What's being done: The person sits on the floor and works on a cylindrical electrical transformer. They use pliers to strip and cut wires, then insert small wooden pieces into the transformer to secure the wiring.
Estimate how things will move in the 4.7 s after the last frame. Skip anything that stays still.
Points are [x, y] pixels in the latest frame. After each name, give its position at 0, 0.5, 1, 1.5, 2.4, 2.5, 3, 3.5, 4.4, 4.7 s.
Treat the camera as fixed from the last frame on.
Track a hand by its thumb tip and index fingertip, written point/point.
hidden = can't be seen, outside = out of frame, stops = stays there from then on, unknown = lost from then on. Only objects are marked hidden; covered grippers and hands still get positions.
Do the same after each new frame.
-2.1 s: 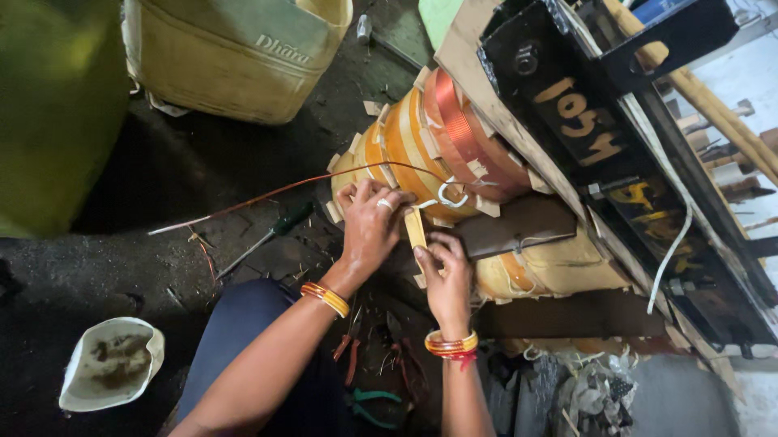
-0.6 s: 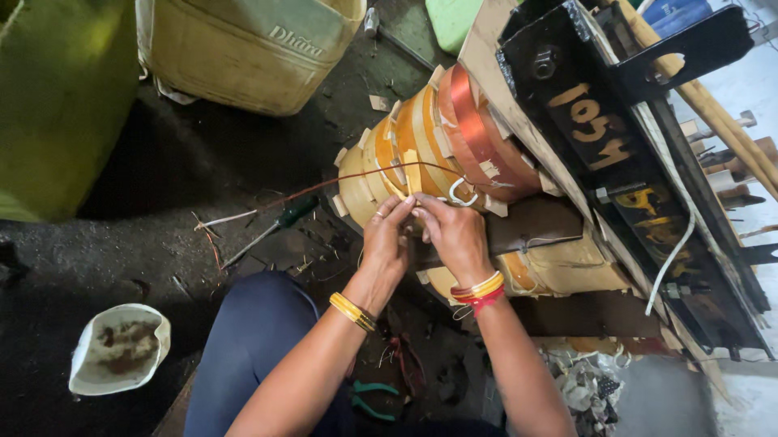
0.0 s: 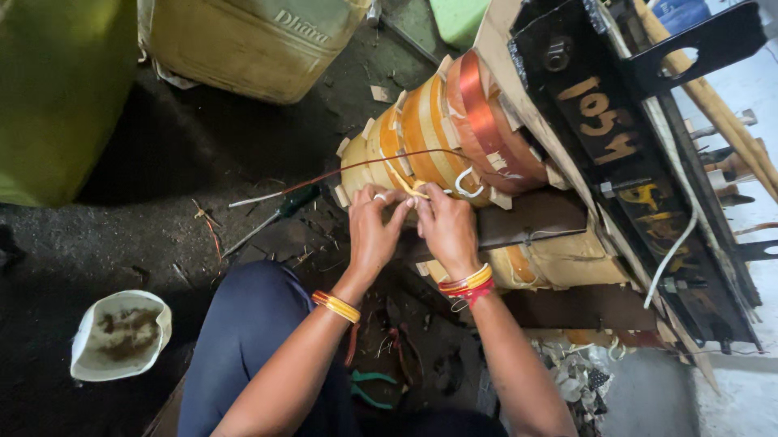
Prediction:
yellow insulating paper strip: [417, 191] [409, 209] [407, 221] [402, 189] [405, 178] [411, 174] [411, 180] [400, 192] [398, 180] [402, 178]
left hand: [408, 207]/[404, 199] [423, 218]/[404, 215] [414, 223]/[408, 227] [390, 186]/[398, 195] [409, 177]/[407, 178] [411, 179]/[408, 173] [402, 189]/[406, 165] [394, 193]/[388, 193] [380, 181]/[391, 188] [400, 183]/[402, 187]
right hand: [417, 196]/[416, 192] [419, 195]/[419, 190] [419, 198]/[421, 193] [427, 205]/[427, 192] [412, 179]/[407, 156] [409, 177]/[409, 159] [413, 187]/[418, 182] [412, 199]/[413, 195] [404, 193]/[411, 202] [410, 193]/[419, 195]

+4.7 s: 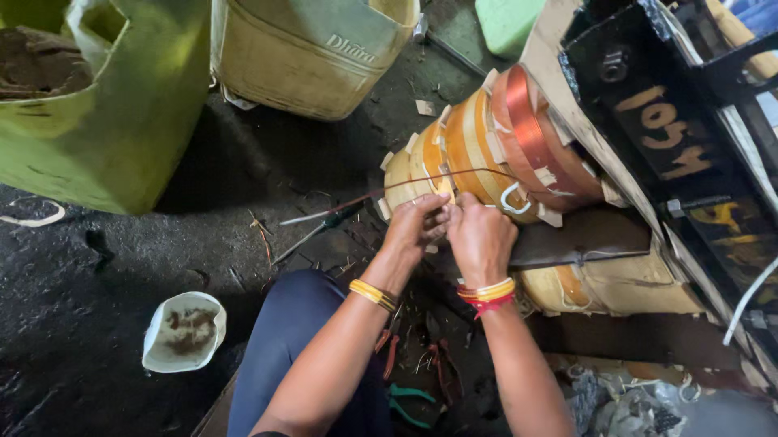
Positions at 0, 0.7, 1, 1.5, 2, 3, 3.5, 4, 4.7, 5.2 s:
yellow insulating paper strip: [445, 192] [445, 194] [449, 201] [441, 200] [448, 201] [460, 206] [454, 208] [435, 202] hidden hidden
left hand: [443, 197]/[445, 200] [446, 196]/[446, 193] [441, 196]/[444, 192] [431, 206]/[438, 195] [443, 195]/[448, 196] [449, 198]/[451, 209] [444, 202]/[447, 211] [424, 192]/[436, 205] [423, 201]/[435, 205] [442, 205]/[447, 197]
right hand: [452, 208]/[462, 210] [442, 209]/[452, 193] [442, 206]/[450, 199] [441, 197]/[445, 198] [441, 211]/[448, 218] [215, 337]/[198, 329] [192, 367]/[193, 358] [435, 212]/[434, 194] [438, 205]/[436, 202] [441, 200]/[442, 191]

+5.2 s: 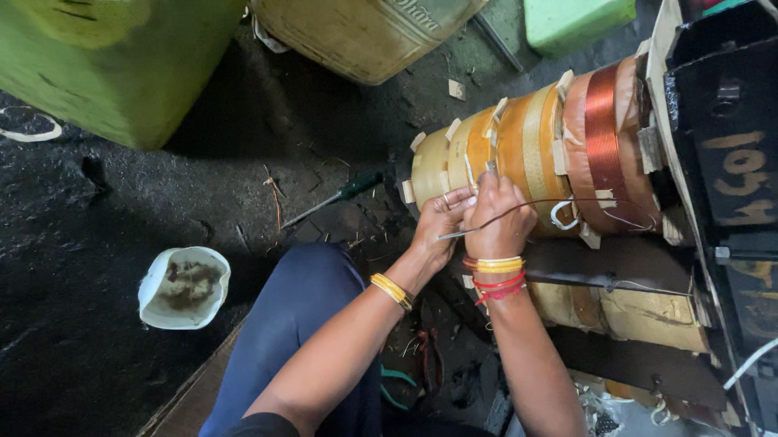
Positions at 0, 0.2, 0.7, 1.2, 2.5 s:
left hand: [473, 200]/[478, 193] [475, 197]/[480, 193] [471, 191]/[477, 192] [467, 195]/[473, 192] [479, 256]/[469, 252]
right hand: [479, 197]/[483, 188] [487, 195]/[487, 182] [478, 213]/[481, 196] [480, 200]/[492, 185] outside

